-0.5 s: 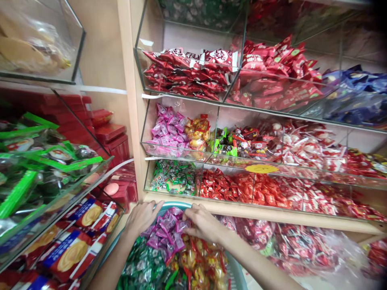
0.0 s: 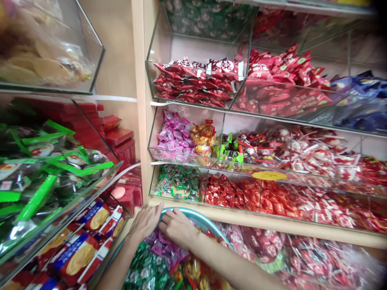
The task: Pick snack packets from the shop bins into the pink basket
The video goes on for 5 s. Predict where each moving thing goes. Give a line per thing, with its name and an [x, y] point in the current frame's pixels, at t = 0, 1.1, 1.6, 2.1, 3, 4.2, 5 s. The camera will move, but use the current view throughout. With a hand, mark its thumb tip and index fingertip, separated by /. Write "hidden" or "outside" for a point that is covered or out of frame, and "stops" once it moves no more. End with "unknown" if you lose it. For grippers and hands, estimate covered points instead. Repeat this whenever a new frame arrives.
teal plastic basket of candies: [172, 262] [177, 249] [178, 248] [178, 250] [176, 237] [175, 272] [173, 261]
purple candy packet: hidden hidden hidden hidden [176, 121] [170, 221] hidden
left hand: [158, 212]/[161, 207] [162, 206]/[160, 215] [162, 206]/[160, 215] [163, 206]/[160, 216] [164, 205]/[161, 216] [161, 205]/[159, 215] [161, 207]/[160, 210]

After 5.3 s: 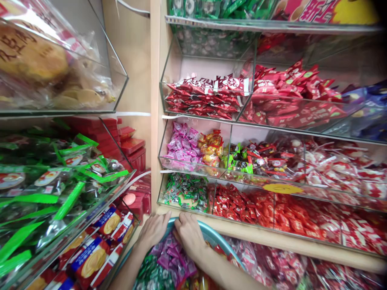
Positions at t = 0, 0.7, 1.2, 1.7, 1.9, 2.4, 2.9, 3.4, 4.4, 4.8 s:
teal plastic basket of candies: [180, 267] [184, 256] [183, 253] [189, 274] [191, 286] [186, 270] [188, 266] [189, 283] [185, 260] [183, 258]
purple candy packet: hidden hidden hidden [187, 138] [184, 140] [193, 135] [242, 151] [197, 230] hidden hidden
left hand: [168, 217]/[169, 215] [170, 211]/[167, 226] [170, 211]/[168, 224] [172, 212]/[168, 224] [172, 213]/[168, 223] [172, 211]/[168, 224] [172, 212]/[169, 224] [173, 212]/[168, 225] [173, 212]/[169, 224] [176, 217]/[169, 224]
right hand: [177, 226]/[177, 226] [186, 148]/[185, 146] [185, 146]/[184, 141] [187, 141]/[188, 139] [186, 141]/[188, 139] [193, 137]/[194, 139] [248, 155]/[242, 151] [203, 231]/[198, 235] [195, 242]/[196, 241] [196, 242]/[196, 240]

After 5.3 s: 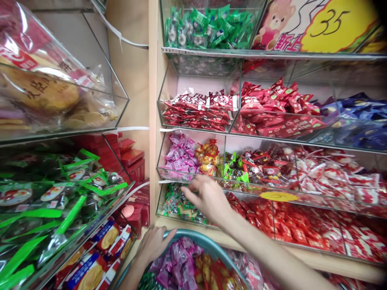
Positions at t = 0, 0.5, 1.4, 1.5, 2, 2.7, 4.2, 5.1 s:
teal plastic basket of candies: [184, 272] [184, 266] outside outside outside outside outside [187, 287]
purple candy packet: hidden [175, 139] [197, 242] [192, 255] hidden hidden hidden hidden
right hand: [184, 187]/[190, 194] [174, 142]/[175, 134] [198, 245]/[197, 221] [195, 261]/[193, 235] [186, 285]/[182, 272] outside/[178, 277] [188, 160]/[194, 144] [171, 253]/[172, 242]

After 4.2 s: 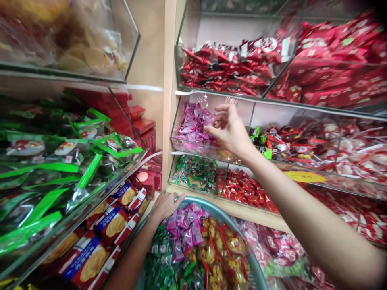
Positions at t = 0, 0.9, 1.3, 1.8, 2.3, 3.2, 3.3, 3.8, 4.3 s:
teal plastic basket of candies: [197, 254] [194, 240] [189, 234] [189, 220] [191, 223] [194, 256] [194, 256] [193, 256] [191, 241]
purple candy packet: hidden hidden hidden hidden [203, 114] [187, 224] [186, 222] [188, 220] hidden
right hand: [204, 130]/[213, 111] [180, 215]/[181, 206] [188, 203]/[186, 205] [192, 101]/[197, 102] [209, 102]/[206, 106] [190, 219]/[197, 228] [189, 217]/[196, 226] [191, 215]/[194, 222] [193, 216]/[196, 221]

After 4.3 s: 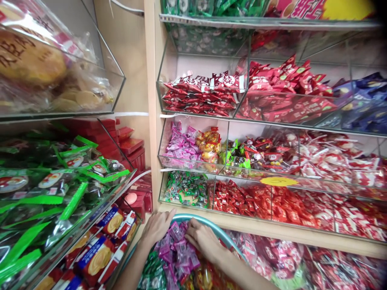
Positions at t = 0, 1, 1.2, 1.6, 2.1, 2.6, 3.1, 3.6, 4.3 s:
teal plastic basket of candies: [187, 264] [187, 242] [188, 244] [188, 246] [196, 279] [193, 275] [190, 264] [188, 252] [192, 265]
purple candy packet: hidden hidden hidden [183, 127] [195, 197] [189, 236] stops
right hand: [187, 234]/[191, 239] [178, 131]/[178, 129] [179, 130]/[178, 133] [185, 124]/[183, 127] [207, 195]/[205, 200] [192, 229]/[194, 236] [181, 174]/[186, 179] [187, 131]/[184, 131] [192, 133]/[191, 135]

